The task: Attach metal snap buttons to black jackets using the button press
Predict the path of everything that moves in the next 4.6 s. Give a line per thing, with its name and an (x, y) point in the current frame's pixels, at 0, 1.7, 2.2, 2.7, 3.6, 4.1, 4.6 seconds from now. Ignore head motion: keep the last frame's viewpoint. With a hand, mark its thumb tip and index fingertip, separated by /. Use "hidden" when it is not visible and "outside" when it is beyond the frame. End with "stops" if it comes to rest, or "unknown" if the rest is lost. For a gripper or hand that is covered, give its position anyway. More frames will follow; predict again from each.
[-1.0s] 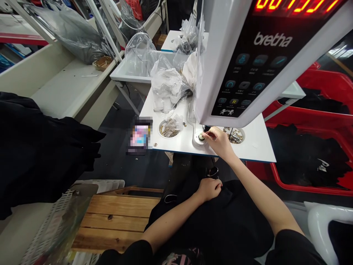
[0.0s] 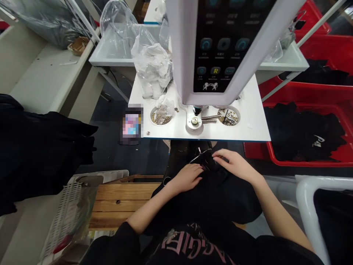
black jacket: (207, 190) (189, 202) (194, 219) (195, 191) (197, 191) (198, 195) (196, 188)
left hand: (202, 177)/(205, 171) (173, 209)/(174, 216) unknown
right hand: (216, 159)/(213, 158) (211, 150)/(213, 151) (209, 210)/(224, 209) (170, 213)/(177, 208) (219, 159)/(217, 161) (217, 169)/(210, 161) (204, 166)/(196, 165)

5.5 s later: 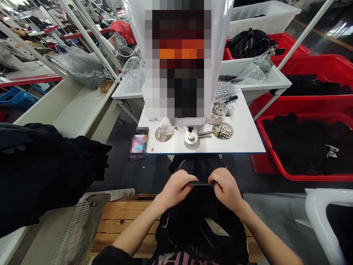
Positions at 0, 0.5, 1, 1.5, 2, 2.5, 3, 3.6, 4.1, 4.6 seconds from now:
left hand: (193, 183)/(197, 183) (203, 226)/(200, 214) (208, 197)/(212, 198) (210, 196)/(216, 197) (208, 180)/(212, 168) (192, 194)/(197, 174) (211, 172)/(210, 173) (208, 167)/(205, 174) (206, 168)/(206, 170) (204, 168)/(205, 168)
right hand: (219, 180)/(212, 186) (222, 239)/(219, 245) (231, 202)/(226, 210) (234, 210)/(227, 213) (218, 189)/(217, 186) (215, 185)/(215, 184) (219, 175)/(223, 169) (220, 169)/(218, 170) (217, 171)/(215, 170) (212, 176)/(210, 177)

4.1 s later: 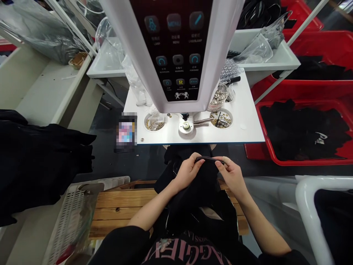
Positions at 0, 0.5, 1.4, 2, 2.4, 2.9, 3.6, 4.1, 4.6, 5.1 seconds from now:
black jacket: (194, 195) (195, 195) (192, 195) (189, 195) (187, 195) (187, 195) (186, 194) (180, 192) (180, 182) (181, 175)
small white chalk piece: (243, 127) (243, 127) (244, 128) (194, 157) (193, 159) (194, 156) (241, 132) (241, 128) stops
left hand: (203, 160)/(203, 162) (200, 160)/(201, 160) (189, 157)/(191, 160) (183, 155)/(186, 157) (183, 154)/(186, 157) (183, 154)/(186, 157) (185, 165)/(189, 158) (171, 156)/(174, 154) (181, 135)/(182, 133) (180, 129)/(181, 130)
right hand: (215, 163)/(212, 161) (209, 169)/(207, 169) (243, 129)/(244, 126) (200, 161)/(195, 158) (199, 162)/(193, 159) (199, 162)/(193, 157) (241, 129)/(244, 127) (198, 158)/(192, 155) (191, 134)/(193, 133) (191, 129)/(192, 130)

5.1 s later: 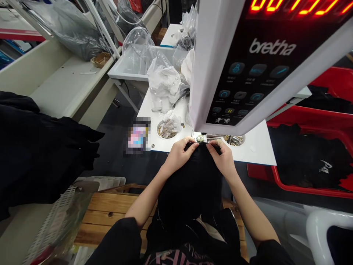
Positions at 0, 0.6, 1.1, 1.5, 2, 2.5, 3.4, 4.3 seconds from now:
black jacket: (193, 191) (193, 184) (193, 186) (195, 187) (191, 195) (193, 200) (195, 220) (186, 213)
metal snap button: (200, 138) hidden hidden hidden hidden hidden (199, 172) hidden
left hand: (197, 143)/(197, 144) (195, 135)/(196, 137) (195, 136)/(196, 138) (199, 140)/(197, 138) (200, 142)/(200, 136) (200, 143)/(200, 137) (183, 170)/(188, 175) unknown
right hand: (208, 144)/(208, 145) (207, 135)/(207, 130) (206, 136)/(205, 144) (206, 136)/(203, 143) (206, 138)/(201, 133) (206, 139)/(202, 135) (219, 173)/(214, 177) (212, 198)/(207, 168)

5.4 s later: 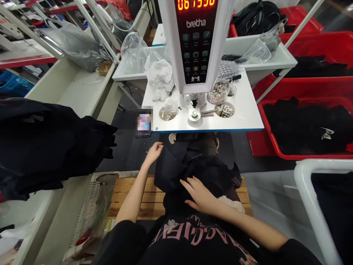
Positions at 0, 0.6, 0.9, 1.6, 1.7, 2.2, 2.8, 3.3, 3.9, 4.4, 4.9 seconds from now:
black jacket: (194, 173) (201, 176) (204, 180) (199, 187) (200, 186) (194, 168) (196, 172) (198, 166) (202, 173) (197, 169) (195, 168)
left hand: (159, 144)/(159, 142) (189, 173)/(190, 160) (196, 195)/(204, 182) (196, 216)/(210, 223) (191, 215)/(198, 230) (190, 190)/(190, 183) (198, 143)/(200, 143) (178, 145)/(182, 145) (202, 136)/(200, 132) (191, 146)/(192, 150) (202, 162)/(208, 161)
right hand: (187, 200)/(181, 182) (221, 176)/(223, 173) (210, 237)/(210, 219) (202, 175)/(207, 168) (205, 168)/(210, 168) (216, 152)/(214, 151) (222, 173)/(217, 161) (221, 166)/(215, 165) (240, 174)/(234, 173) (228, 158)/(219, 160) (229, 162)/(223, 162)

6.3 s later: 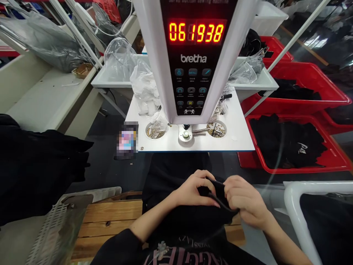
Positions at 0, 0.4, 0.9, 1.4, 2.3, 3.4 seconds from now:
black jacket: (185, 200) (186, 197) (187, 196) (186, 192) stops
left hand: (220, 209)/(215, 198) (219, 201)/(223, 198) (212, 172)/(215, 168) (215, 171)/(215, 171) (215, 166)/(214, 168) (211, 166)/(211, 167)
right hand: (234, 201)/(235, 217) (244, 205)/(239, 213) (225, 176)/(222, 166) (223, 175)/(224, 176) (229, 168)/(233, 179) (227, 171)/(225, 174)

